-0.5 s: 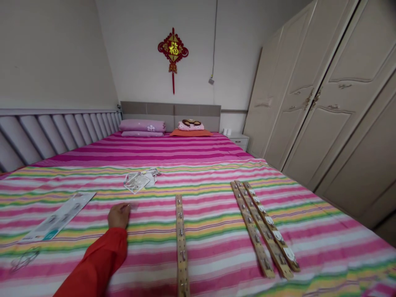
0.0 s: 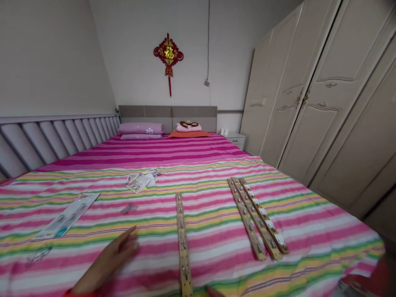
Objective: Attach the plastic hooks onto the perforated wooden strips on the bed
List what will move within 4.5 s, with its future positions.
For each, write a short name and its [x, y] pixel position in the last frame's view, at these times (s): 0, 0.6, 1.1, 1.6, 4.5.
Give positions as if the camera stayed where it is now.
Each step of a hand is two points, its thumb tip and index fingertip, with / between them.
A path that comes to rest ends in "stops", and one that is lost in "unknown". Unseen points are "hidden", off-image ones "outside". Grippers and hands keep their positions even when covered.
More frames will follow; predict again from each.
left hand: [136, 240]/[136, 224] [153, 286]/[118, 240] [162, 287]/[163, 274] outside/[168, 272] [142, 200]/[141, 198]

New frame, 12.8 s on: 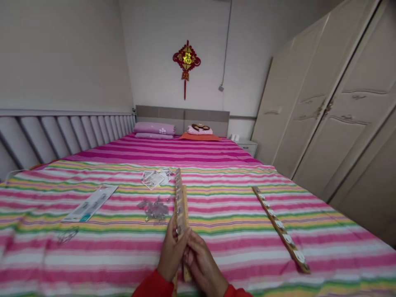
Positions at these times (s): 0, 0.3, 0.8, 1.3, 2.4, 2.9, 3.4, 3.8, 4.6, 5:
perforated wooden strip: [179, 203] [172, 205] [172, 204] [171, 205] [172, 220] [180, 223] [189, 226] [196, 228] stops
left hand: [187, 228]/[176, 213] [174, 211]/[177, 215] [168, 201]/[170, 207] [171, 195]/[172, 198] [162, 184]/[164, 194] unknown
right hand: [185, 237]/[182, 231] [174, 233]/[172, 229] [175, 229]/[175, 224] [172, 236]/[171, 229] [187, 267]/[179, 255] unknown

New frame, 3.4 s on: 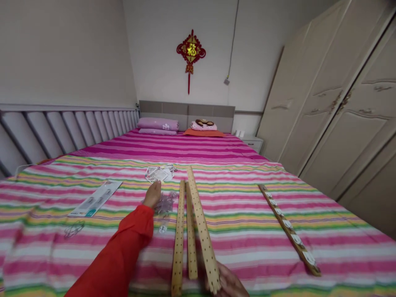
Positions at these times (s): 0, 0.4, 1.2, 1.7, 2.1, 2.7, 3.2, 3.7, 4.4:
perforated wooden strip: [285, 224] [285, 224] [285, 224] [285, 220] [248, 212] [180, 201] [174, 210] [176, 218] [181, 223]
left hand: [163, 179]/[164, 184] [182, 236]/[181, 224] [180, 237]/[177, 221] [180, 236]/[178, 223] [181, 236]/[179, 225] [190, 222]/[182, 213] [169, 201]/[174, 205] [168, 191]/[169, 195] [166, 190]/[166, 193]

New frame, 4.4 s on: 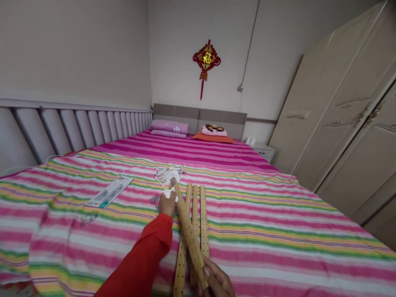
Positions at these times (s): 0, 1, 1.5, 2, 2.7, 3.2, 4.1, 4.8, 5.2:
perforated wooden strip: [187, 225] [209, 229] [221, 232] stops

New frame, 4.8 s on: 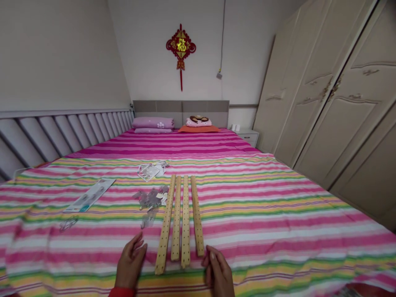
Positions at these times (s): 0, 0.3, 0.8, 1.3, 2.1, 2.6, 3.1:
white plastic hook: hidden hidden hidden hidden [163, 205] [195, 223] [200, 234]
left hand: [145, 243]/[141, 235] [147, 278]/[153, 260] [110, 234]/[138, 255] [162, 206]/[161, 211] [164, 208]/[164, 207] [196, 223]/[197, 224] [199, 232]/[198, 229]
right hand: [211, 253]/[205, 247] [230, 264]/[215, 261] [274, 234]/[249, 256] [225, 223]/[221, 252] [211, 236]/[212, 262] [200, 225]/[199, 227] [201, 232]/[203, 236]

